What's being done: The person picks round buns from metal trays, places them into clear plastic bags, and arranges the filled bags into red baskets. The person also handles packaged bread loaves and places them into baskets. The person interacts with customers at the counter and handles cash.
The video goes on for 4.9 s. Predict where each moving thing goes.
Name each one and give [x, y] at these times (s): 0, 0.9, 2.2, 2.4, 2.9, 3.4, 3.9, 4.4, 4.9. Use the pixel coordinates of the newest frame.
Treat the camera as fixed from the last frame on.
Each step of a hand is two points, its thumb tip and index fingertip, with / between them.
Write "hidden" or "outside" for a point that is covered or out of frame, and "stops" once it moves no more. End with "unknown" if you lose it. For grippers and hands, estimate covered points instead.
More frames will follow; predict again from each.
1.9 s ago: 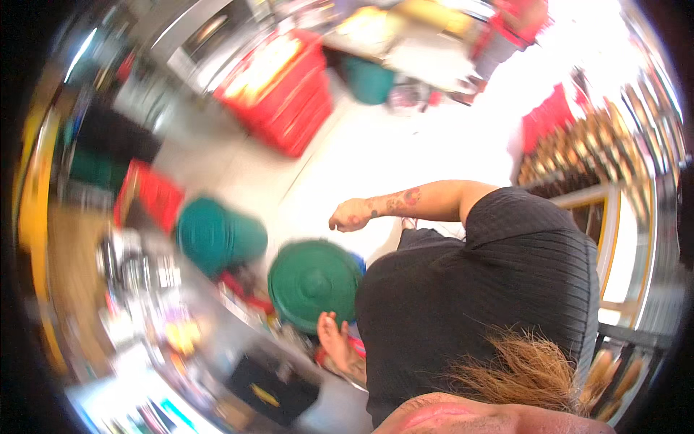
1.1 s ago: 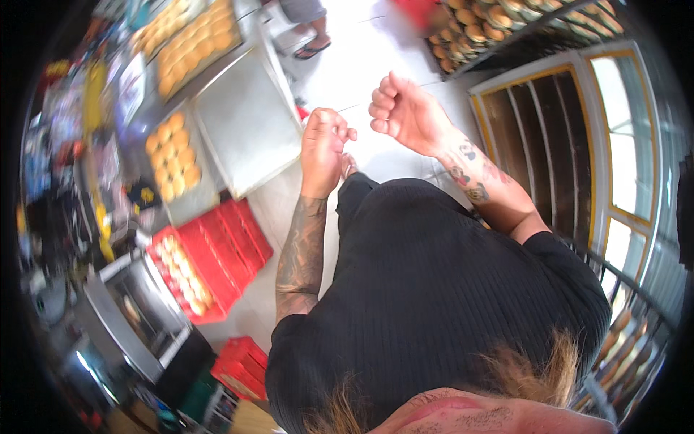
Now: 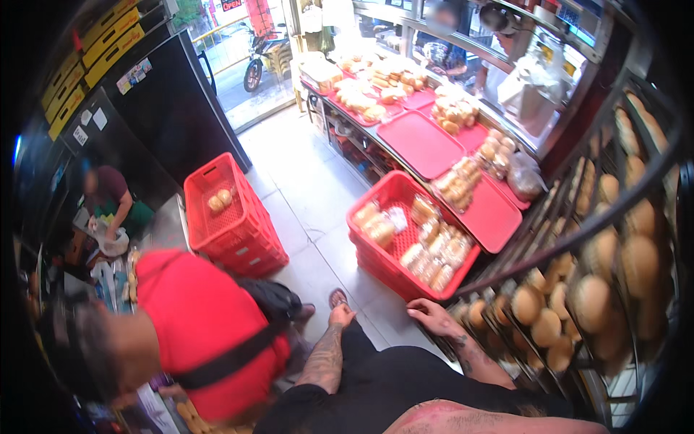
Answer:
left hand: [357, 312]/[348, 313] [274, 234]/[269, 237] [305, 132]/[303, 139] [308, 126]/[306, 133] [307, 117]/[305, 124] [297, 111]/[298, 117] [314, 30]/[312, 31] stops
right hand: [410, 313]/[410, 308] [369, 187]/[374, 192] [362, 174]/[362, 180] [346, 173]/[345, 179] [428, 56]/[426, 57] [453, 41]/[450, 38] [408, 69]/[408, 70] [351, 60]/[349, 65] [348, 66]/[346, 69]

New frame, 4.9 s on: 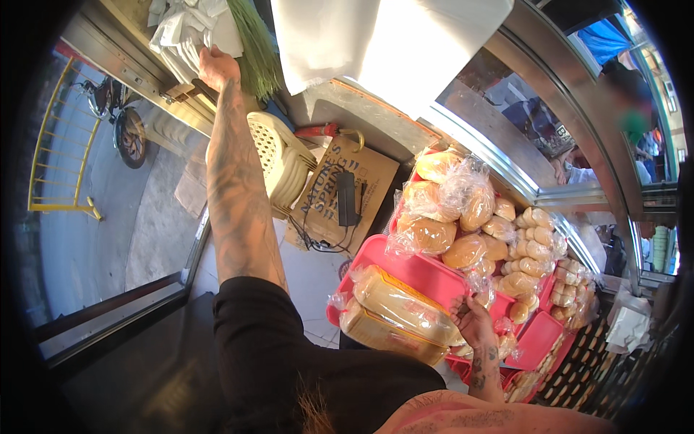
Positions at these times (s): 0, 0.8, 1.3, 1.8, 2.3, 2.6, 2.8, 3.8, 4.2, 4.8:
translucent plastic carrier bag: [201, 38] [227, 52] [446, 249] [516, 342] [547, 324] [535, 332] [515, 339] [521, 335] [518, 336] [514, 344]
flat clear pack of six pale buns: [547, 365] [547, 365] [547, 365] [547, 365] [547, 365] [547, 365] [547, 365] [547, 365] [552, 363] [639, 352]
left hand: [218, 44]/[211, 48] [219, 49]/[212, 61] [438, 275]/[431, 275] [509, 342]/[506, 335] [540, 332]/[537, 322] [523, 335]/[521, 327] [502, 325]/[500, 316] [513, 345]/[526, 328] [509, 346]/[520, 330] [500, 351]/[511, 334]
right hand: [471, 300]/[460, 298] [416, 275]/[403, 270] [441, 286]/[451, 257] [531, 332]/[530, 322] [558, 327]/[556, 321] [526, 348]/[527, 337] [537, 347]/[532, 345] [549, 353]/[552, 352] [551, 359]/[552, 360] [635, 339]/[641, 327]

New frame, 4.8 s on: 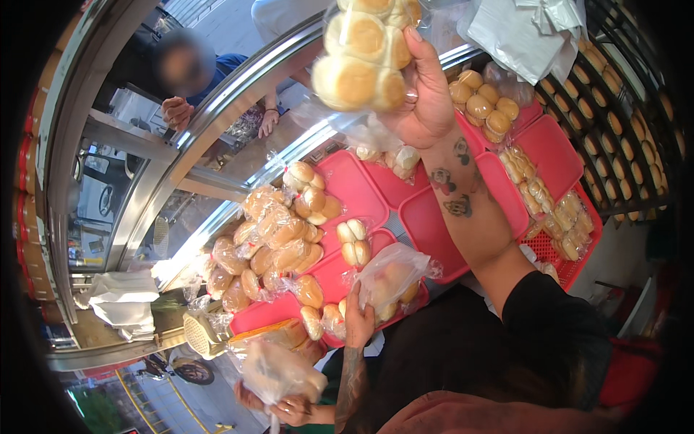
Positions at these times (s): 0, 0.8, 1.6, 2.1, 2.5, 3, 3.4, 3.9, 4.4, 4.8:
translucent plastic carrier bag: [393, 277] [402, 268] [395, 275] [395, 256] [412, 246] [390, 243] [387, 235] [438, 180] [382, 158] [245, 184]
flat clear pack of six pale buns: [363, 54] [537, 191] stops
small tied bag of round buns: [317, 205] [317, 205] [344, 196] [363, 190] [407, 218] [394, 238] [394, 227] [444, 181] [428, 176] [275, 182]
left hand: [367, 307]/[357, 283] [380, 298]/[368, 272] [385, 309]/[362, 289] [380, 278]/[356, 261] [399, 249]/[370, 224] [373, 264]/[364, 236] [353, 243]/[349, 232] [425, 175]/[418, 165] [264, 120]/[241, 99] [130, 161]/[124, 153]
right hand: [431, 38]/[376, 24] [537, 165]/[543, 164] [311, 215]/[306, 188] [366, 181]/[368, 172] [421, 231]/[418, 203] [419, 240]/[410, 216] [426, 219]/[418, 216] [448, 163]/[438, 157] [487, 185]/[481, 181] [513, 203]/[514, 200]

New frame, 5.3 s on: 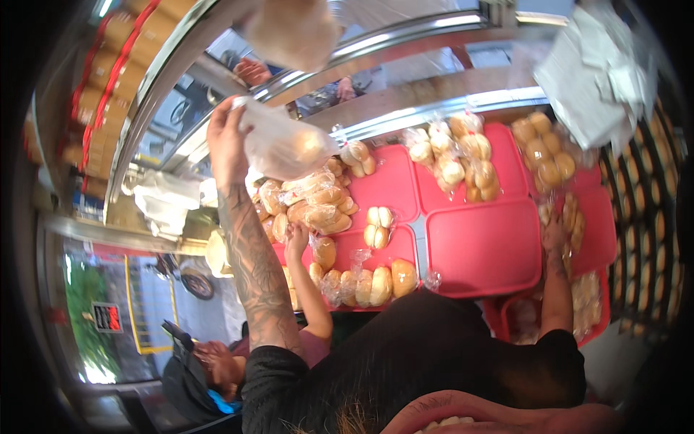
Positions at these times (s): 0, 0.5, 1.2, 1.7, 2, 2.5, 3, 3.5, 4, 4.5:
translucent plastic carrier bag: [282, 143] [299, 117] [294, 70] [354, 84] stops
flat clear pack of six pale buns: [555, 244] [556, 205] [316, 78] [376, 148] [408, 193] [317, 101] [430, 211] [531, 238] [551, 227] [551, 227]
small tied bag of round buns: [304, 145] [307, 119] [286, 77] [273, 53] hidden hidden hidden hidden hidden hidden
left hand: [240, 107]/[238, 99] [247, 76]/[250, 70] [250, 75]/[232, 70] [374, 148]/[373, 132] [407, 196]/[404, 182] [378, 256]/[382, 243] [359, 230]/[363, 221] [396, 250]/[400, 243] [408, 248]/[410, 240] [362, 215]/[364, 206]
right hand: [543, 223]/[556, 206] [556, 208]/[561, 203] [339, 63]/[321, 58] [418, 140]/[399, 146] [430, 208]/[428, 198] [354, 110]/[347, 108] [452, 211]/[439, 204] [532, 249]/[540, 245] [477, 267]/[481, 259] [469, 251]/[469, 245]

